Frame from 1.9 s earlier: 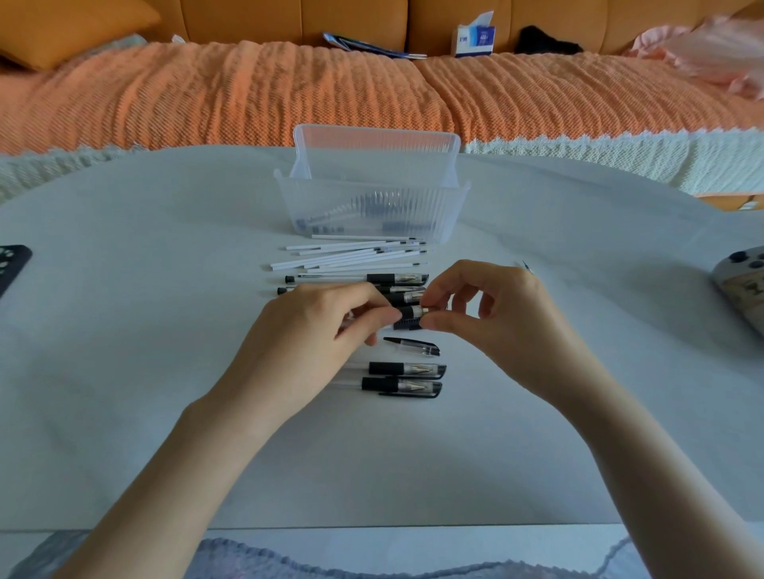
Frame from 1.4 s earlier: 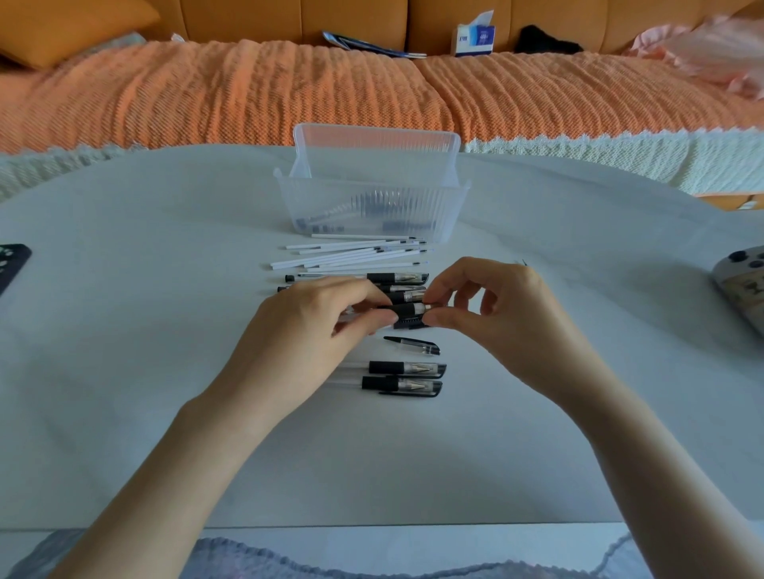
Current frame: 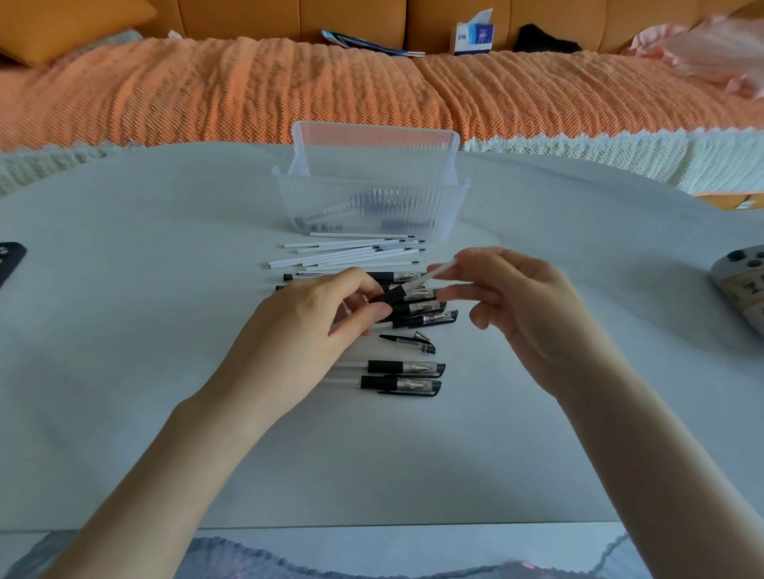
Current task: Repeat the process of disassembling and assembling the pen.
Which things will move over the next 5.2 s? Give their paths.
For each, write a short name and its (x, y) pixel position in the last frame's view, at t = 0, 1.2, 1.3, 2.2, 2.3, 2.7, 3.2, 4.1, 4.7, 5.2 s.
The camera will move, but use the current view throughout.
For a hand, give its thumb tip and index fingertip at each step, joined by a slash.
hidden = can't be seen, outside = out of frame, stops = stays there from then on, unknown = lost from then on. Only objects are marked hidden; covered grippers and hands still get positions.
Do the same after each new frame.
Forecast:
clear pen barrel with black grip: (356, 307) (355, 312) (354, 312) (328, 297) (324, 293) (303, 280) (303, 279) (304, 281) (304, 281) (335, 310)
white pen refill: (423, 278) (544, 332) (544, 333) (547, 335) stops
white pen refill: (361, 265) (361, 265) (361, 265) (403, 247) (409, 235) (418, 249) (422, 238) (420, 247) (420, 258) (389, 295)
left hand: (387, 308)/(381, 306) (388, 313)/(378, 312) (388, 311)/(378, 311) (361, 295)/(356, 295) (353, 288)/(348, 289) (327, 272)/(327, 275) (327, 269)/(326, 273) (328, 271)/(328, 273) (332, 276)/(329, 275) (372, 313)/(384, 290)
right hand: (462, 256)/(451, 265) (518, 266)/(516, 270) (506, 257)/(495, 260) (471, 245)/(464, 248) (483, 245)/(477, 248) (493, 258)/(490, 260) (499, 251)/(493, 252) (498, 252)/(493, 254) (497, 258)/(489, 261) (423, 296)/(409, 286)

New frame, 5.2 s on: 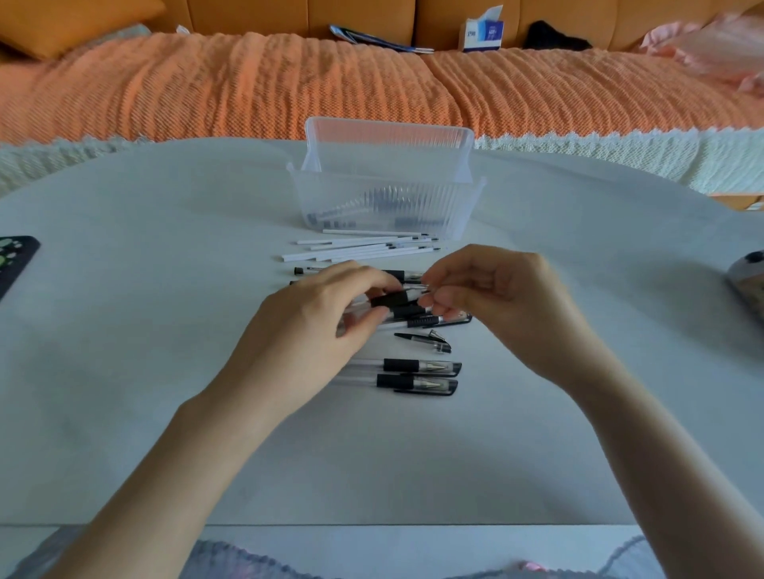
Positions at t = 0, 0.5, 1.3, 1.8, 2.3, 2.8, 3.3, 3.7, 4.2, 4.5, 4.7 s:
clear pen barrel with black grip: (352, 308) (355, 322) (339, 311) (342, 313) (339, 313) (341, 315) (342, 316) (346, 319) (352, 322) (355, 323) (358, 324)
small silver pen nose cone: (436, 335) (436, 335) (436, 335) (436, 335) (436, 335) (432, 336) (431, 335) (434, 313) (421, 311) (414, 318) (419, 322)
left hand: (390, 311)/(401, 288) (411, 315)/(407, 314) (390, 298)/(389, 301) (392, 305)/(389, 308) (390, 307)/(389, 308) (397, 309)/(391, 310) (395, 312)/(392, 311) (396, 320)/(398, 302) (404, 326)/(400, 314) (408, 328)/(404, 315) (409, 332)/(408, 316)
right hand: (440, 294)/(427, 284) (411, 313)/(409, 316) (509, 293)/(507, 288) (511, 297)/(494, 299) (446, 321)/(443, 324) (430, 324)/(429, 331) (431, 336)/(425, 336) (436, 319)/(434, 317) (424, 314)/(423, 306) (412, 319)/(412, 314) (414, 304)/(417, 329)

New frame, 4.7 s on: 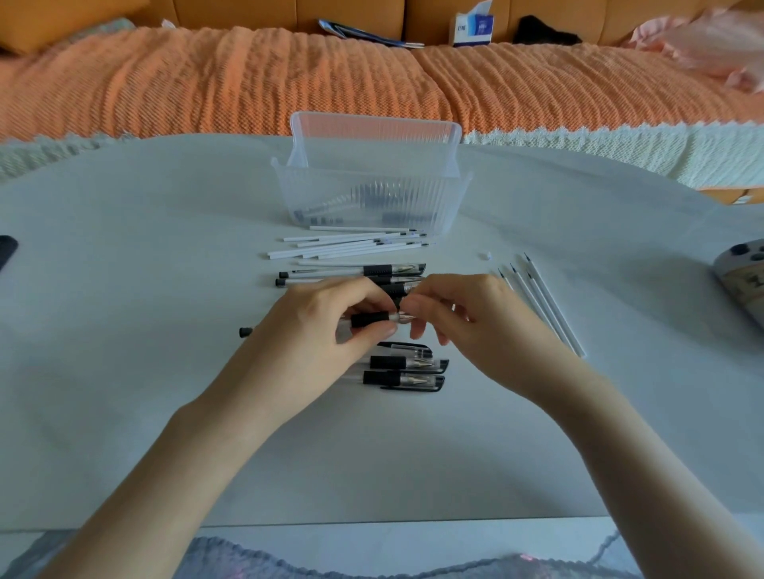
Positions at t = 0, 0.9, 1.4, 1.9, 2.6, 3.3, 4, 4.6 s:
clear pen barrel with black grip: (344, 321) (342, 320) (344, 320) (343, 318) (335, 306) (329, 304) (336, 314) (319, 274)
clear pen cap with black clip: (405, 349) (405, 349) (405, 349) (405, 349) (405, 349) (421, 321) (411, 302) (388, 260)
small silver pen nose cone: (405, 318) (401, 311) (401, 315) (402, 312) (407, 293) (403, 295) hidden hidden
left hand: (395, 328)/(394, 312) (395, 328)/(384, 307) (398, 330)/(387, 309) (395, 327)/(384, 306) (378, 314)/(375, 293) (376, 305)/(374, 290) (383, 319)/(387, 302) (359, 273)/(359, 260)
right hand: (400, 300)/(403, 325) (397, 303)/(400, 305) (398, 305)/(402, 322) (398, 295)/(402, 312) (407, 297)/(412, 309) (421, 328)/(419, 322) (414, 308)/(411, 300) (407, 340)/(422, 332)

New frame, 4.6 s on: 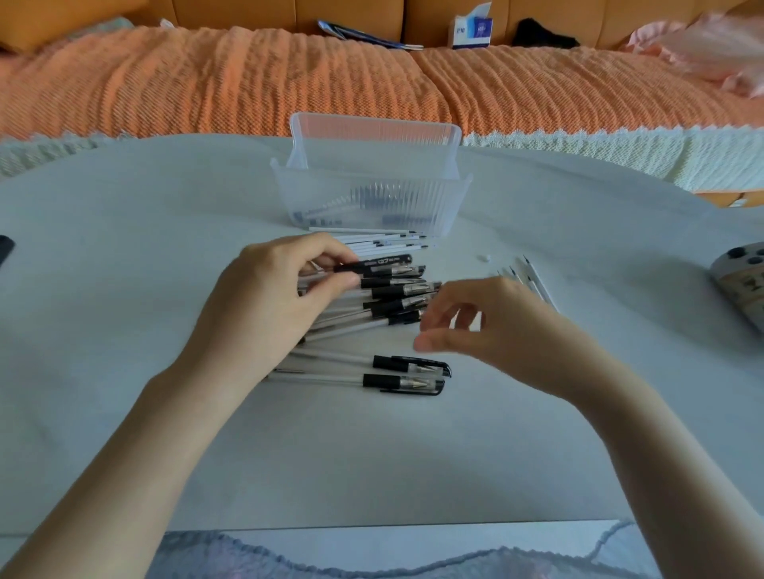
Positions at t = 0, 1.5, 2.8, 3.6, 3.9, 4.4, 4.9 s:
clear pen barrel with black grip: (320, 276) hidden (368, 271) stops
clear pen cap with black clip: (388, 261) (407, 270) stops
clear pen barrel with black grip: (361, 359) (359, 304) (337, 323) (350, 314) stops
clear pen cap with black clip: (426, 367) (417, 301) (430, 317) (411, 347) stops
small silver pen nose cone: hidden hidden (391, 319) (407, 315) (415, 306) (418, 306) (422, 304)
left hand: (359, 274)/(359, 262) (415, 311)/(415, 294) (397, 335)/(378, 313) (402, 326)/(402, 312) (402, 332)/(399, 284) (398, 327)/(392, 296) (399, 323)/(396, 299)
right hand: (407, 342)/(422, 334) (420, 303)/(425, 304) (426, 323)/(424, 318) (402, 317)/(404, 322) (408, 311)/(412, 308) (411, 311)/(411, 303) (414, 314)/(415, 302)

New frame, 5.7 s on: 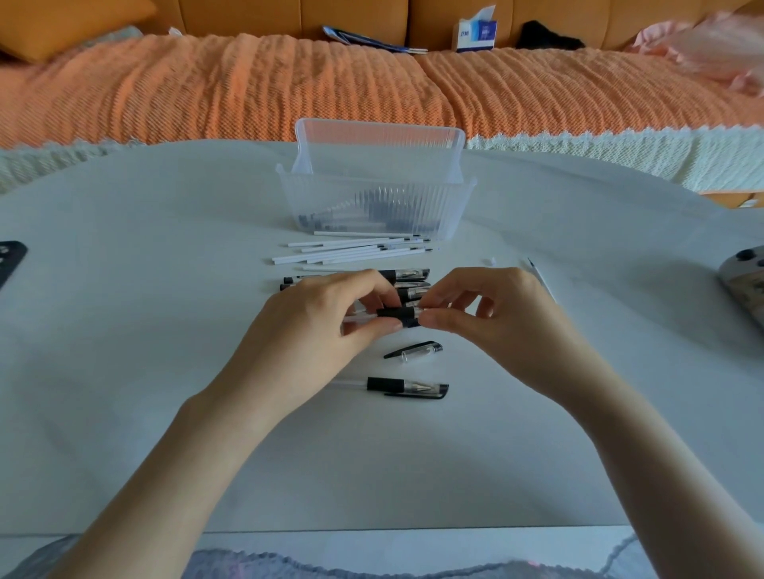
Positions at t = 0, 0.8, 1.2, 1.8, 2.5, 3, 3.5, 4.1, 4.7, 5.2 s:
clear pen barrel with black grip: (361, 316) (351, 317) (344, 312) (352, 319) (349, 306) (350, 306) (348, 305) (337, 297) (310, 279) (307, 278)
small silver pen nose cone: (423, 312) (436, 305) (428, 327) (422, 329) stops
white pen refill: hidden hidden hidden hidden (495, 241) (547, 327) (515, 343) stops
white pen refill: (370, 255) (370, 255) (370, 255) (370, 255) (370, 255) (370, 255) (370, 255) (371, 257) (423, 248) (422, 262)
left hand: (403, 323)/(397, 309) (395, 313)/(391, 311) (388, 308)/(381, 304) (396, 318)/(389, 313) (387, 306)/(372, 304) (381, 308)/(373, 307) (378, 305)/(372, 303) (375, 296)/(367, 298) (330, 270)/(331, 273) (329, 269)/(329, 270)
right hand: (416, 317)/(418, 312) (427, 312)/(428, 305) (422, 331)/(428, 331) (418, 310)/(421, 312) (564, 209)/(554, 213) (523, 268)/(528, 279) (500, 255)/(488, 253) (429, 245)/(428, 244) (490, 271)/(489, 272) (491, 277)/(489, 279)

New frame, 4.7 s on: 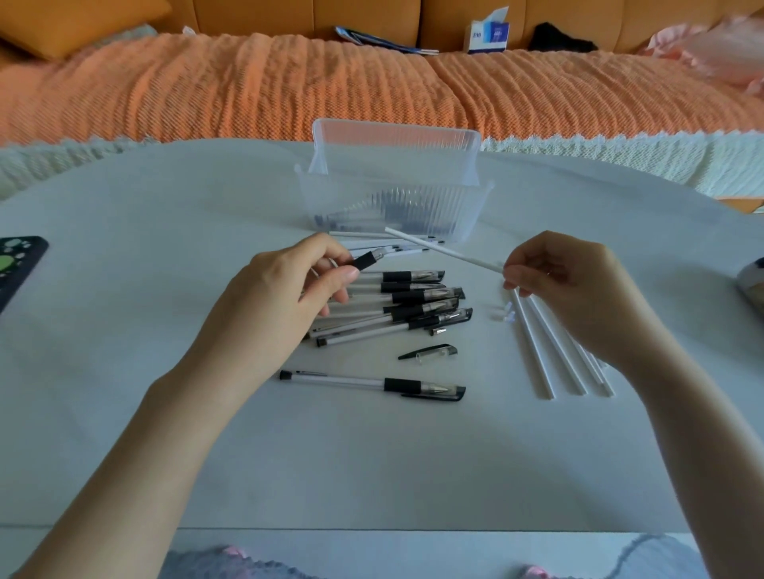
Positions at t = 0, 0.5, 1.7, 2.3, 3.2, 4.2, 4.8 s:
clear pen barrel with black grip: (330, 279) (326, 278) (365, 313) (345, 305) (351, 315) (354, 315) (359, 319)
small silver pen nose cone: (437, 331) (437, 331) (437, 331) (437, 331) (437, 331) (424, 313) (424, 313)
white pen refill: (446, 251) (445, 265) (411, 306) (408, 306) (405, 306) (414, 313) hidden
left hand: (350, 270)/(350, 273) (348, 269)/(349, 271) (424, 312)/(419, 308) (397, 295)/(395, 300) (399, 314)/(406, 304) (409, 321)/(403, 306) (417, 328)/(403, 309)
right hand: (507, 274)/(508, 275) (509, 280)/(507, 283) (415, 304)/(424, 303) (480, 291)/(483, 289) (473, 308)/(466, 306) (428, 315)/(426, 311) (407, 326)/(413, 303)

